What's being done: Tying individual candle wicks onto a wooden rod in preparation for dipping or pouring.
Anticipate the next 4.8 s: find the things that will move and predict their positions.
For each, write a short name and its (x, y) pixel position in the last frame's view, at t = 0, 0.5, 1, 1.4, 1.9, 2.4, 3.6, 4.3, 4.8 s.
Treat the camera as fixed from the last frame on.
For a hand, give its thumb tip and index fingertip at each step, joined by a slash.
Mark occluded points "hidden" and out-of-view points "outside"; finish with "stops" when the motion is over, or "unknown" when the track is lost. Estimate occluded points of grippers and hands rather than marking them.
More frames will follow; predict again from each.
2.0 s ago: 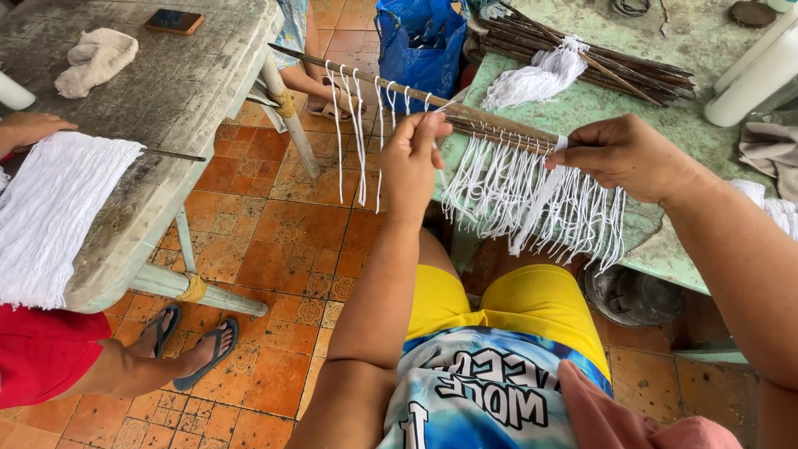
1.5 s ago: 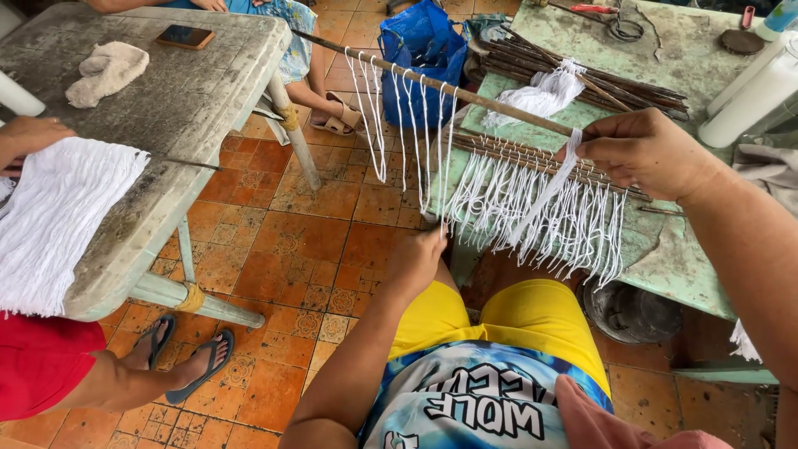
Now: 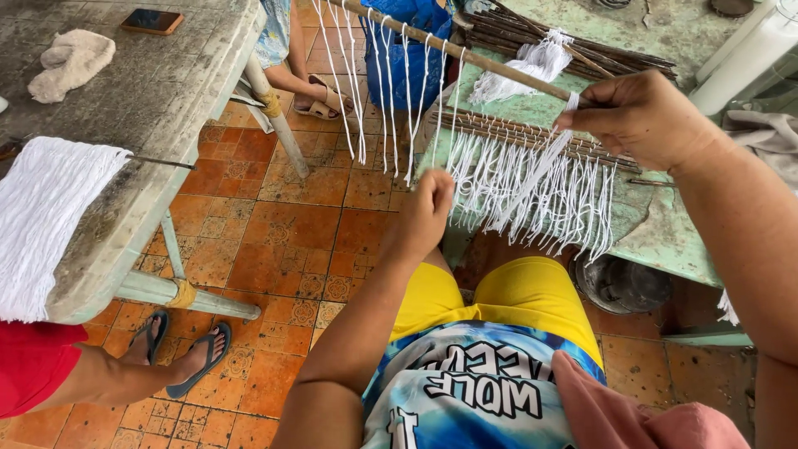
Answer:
wooden rod with hanging wicks: (464, 55) (440, 93) (450, 102) (465, 55) (441, 79) (438, 59) (438, 72) (422, 80) (416, 97)
small bunch of white wicks: (542, 165) (536, 188) (551, 188) (550, 160) (543, 173) (544, 169) (550, 162) (543, 161) (530, 169)
left hand: (450, 188)/(453, 190) (550, 170)/(547, 132) (462, 140)/(464, 130) (470, 249)/(471, 254) (542, 149)/(543, 143) (486, 157)/(484, 152) (496, 128)/(503, 122) (503, 212)/(502, 219) (495, 144)/(496, 145)
right hand: (561, 126)/(590, 137) (547, 149)/(557, 160) (556, 157)/(586, 167) (576, 129)/(594, 136) (559, 144)/(582, 150) (561, 137)/(578, 144) (554, 144)/(572, 151) (546, 146)/(564, 152) (533, 154)/(556, 157)

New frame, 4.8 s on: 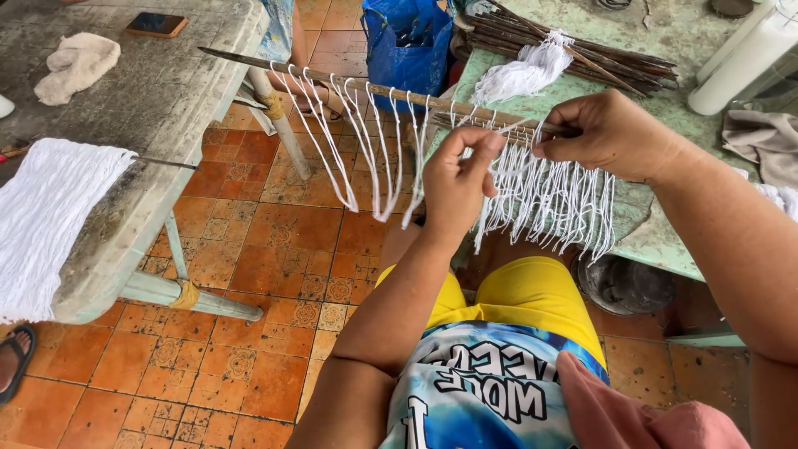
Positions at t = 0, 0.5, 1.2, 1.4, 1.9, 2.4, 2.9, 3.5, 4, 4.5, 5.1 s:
wooden rod with hanging wicks: (418, 99) (427, 79) (415, 114) (413, 117) (411, 114) (410, 114) (408, 111) (436, 76) (482, 18) (488, 17) (501, 83)
left hand: (496, 144)/(497, 145) (461, 302)/(464, 305) (527, 130)/(520, 128) (518, 133)/(513, 130) (515, 127)/(515, 106) (513, 122)/(515, 101) (504, 122)/(514, 105) (512, 124)/(525, 109) (553, 181)/(526, 188) (544, 162)/(555, 116) (272, 51)/(264, 8)
right hand: (534, 154)/(557, 157) (564, 121)/(558, 133) (540, 130)/(539, 150) (535, 133)/(535, 152) (533, 123)/(528, 122) (536, 116)/(528, 117) (529, 123)/(527, 105) (552, 96)/(548, 99) (598, 30)/(584, 46) (631, 10)/(626, 18) (642, 90)/(635, 89)

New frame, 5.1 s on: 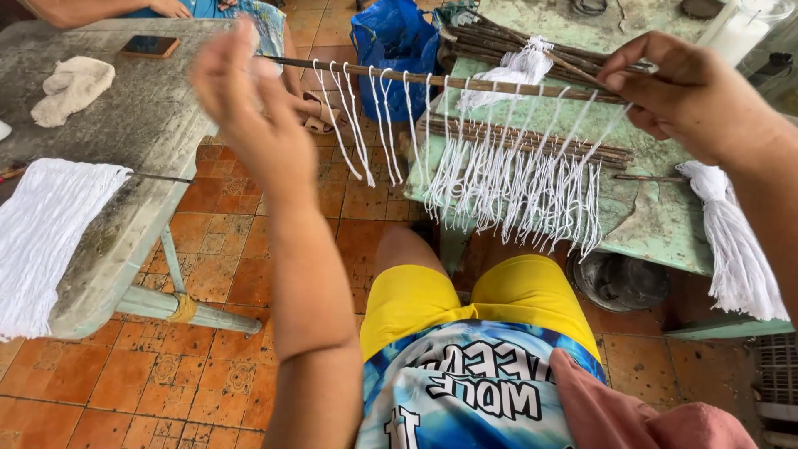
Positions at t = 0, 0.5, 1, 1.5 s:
wooden rod with hanging wicks: (480, 85) (532, 110) (528, 189) (514, 160)
left hand: (255, 62)/(245, 22) (298, 83)/(293, 70) (328, 143)/(321, 130) (403, 140)/(401, 138)
right hand: (613, 86)/(606, 85) (772, 108)/(763, 125) (740, 251)/(741, 223) (607, 179)/(607, 173)

